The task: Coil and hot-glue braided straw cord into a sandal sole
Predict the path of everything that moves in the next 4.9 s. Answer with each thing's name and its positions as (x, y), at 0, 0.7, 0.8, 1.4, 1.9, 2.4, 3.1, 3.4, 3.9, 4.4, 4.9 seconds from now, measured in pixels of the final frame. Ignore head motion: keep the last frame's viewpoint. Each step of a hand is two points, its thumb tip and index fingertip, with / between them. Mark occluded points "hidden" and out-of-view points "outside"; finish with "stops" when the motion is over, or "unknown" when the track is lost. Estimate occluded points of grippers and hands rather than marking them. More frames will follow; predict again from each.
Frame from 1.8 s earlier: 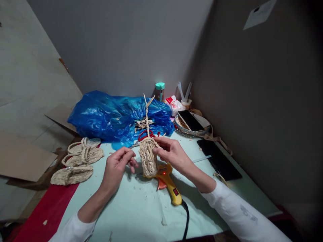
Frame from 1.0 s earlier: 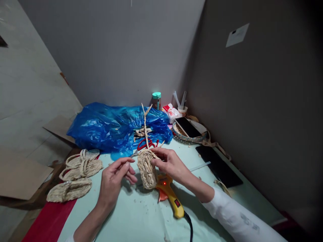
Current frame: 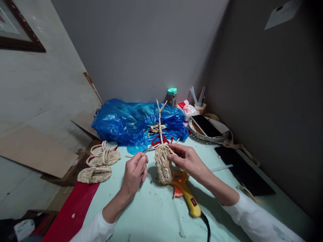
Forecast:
coiled braided straw sole with loose cord: (164, 164) (162, 166) (160, 166) (151, 178) (149, 183) (149, 187) (147, 187) (140, 175) (134, 170) (137, 170) (151, 158)
left hand: (148, 155)/(147, 165) (145, 151)/(140, 165) (143, 149)/(139, 163) (152, 155)/(150, 149) (153, 155)/(150, 150) (156, 156)/(155, 153) (156, 158)/(154, 155) (142, 146)/(140, 146) (123, 140)/(125, 142) (119, 142)/(127, 144) (134, 147)/(134, 143)
right hand: (167, 156)/(162, 148) (165, 158)/(159, 150) (163, 158)/(157, 150) (154, 169)/(145, 152) (154, 159)/(145, 155) (159, 160)/(155, 164) (162, 163)/(162, 169) (160, 178)/(173, 188) (167, 203)/(155, 207) (152, 183)/(150, 176) (168, 162)/(170, 165)

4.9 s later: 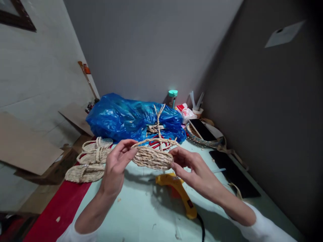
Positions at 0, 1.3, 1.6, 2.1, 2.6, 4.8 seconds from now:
coiled braided straw sole with loose cord: (152, 158) (166, 148) (164, 152) (158, 158) (164, 180) (154, 172)
yellow hot glue gun with glue stick: (178, 186) (178, 186) (178, 186) (178, 186) (178, 186) (194, 166)
left hand: (136, 145)/(135, 142) (136, 145)/(136, 144) (132, 145)/(131, 159) (140, 149)/(137, 143) (148, 157)/(150, 154) (142, 150)/(142, 146)
right hand: (170, 163)/(171, 166) (187, 154)/(185, 153) (185, 155)/(183, 156) (177, 163)/(175, 164) (191, 127)/(186, 122) (192, 180)/(184, 178)

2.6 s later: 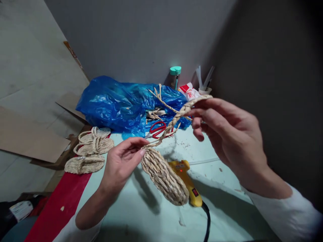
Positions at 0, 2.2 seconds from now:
coiled braided straw sole with loose cord: (164, 176) (154, 165)
yellow hot glue gun with glue stick: (183, 175) (203, 158)
left hand: (146, 148)/(147, 144) (138, 140)/(138, 136)
right hand: (200, 107)/(193, 102) (200, 175)/(189, 170)

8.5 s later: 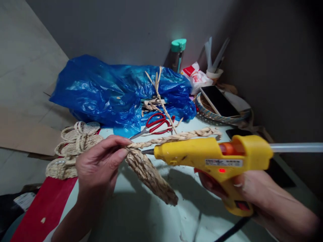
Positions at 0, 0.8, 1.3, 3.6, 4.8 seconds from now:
coiled braided straw sole with loose cord: (150, 176) (146, 163) hidden hidden (150, 154)
yellow hot glue gun with glue stick: hidden (226, 173) hidden (160, 184) (165, 184)
left hand: (129, 145)/(127, 142) (138, 142)/(136, 139) unknown

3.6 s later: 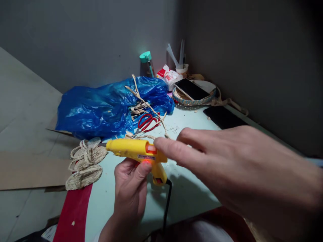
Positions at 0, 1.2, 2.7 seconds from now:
coiled braided straw sole with loose cord: hidden (130, 137) (138, 156)
yellow hot glue gun with glue stick: (140, 154) (145, 154) (179, 110)
left hand: (148, 158)/(148, 151) (150, 156)/(149, 151) (131, 145)/(133, 142)

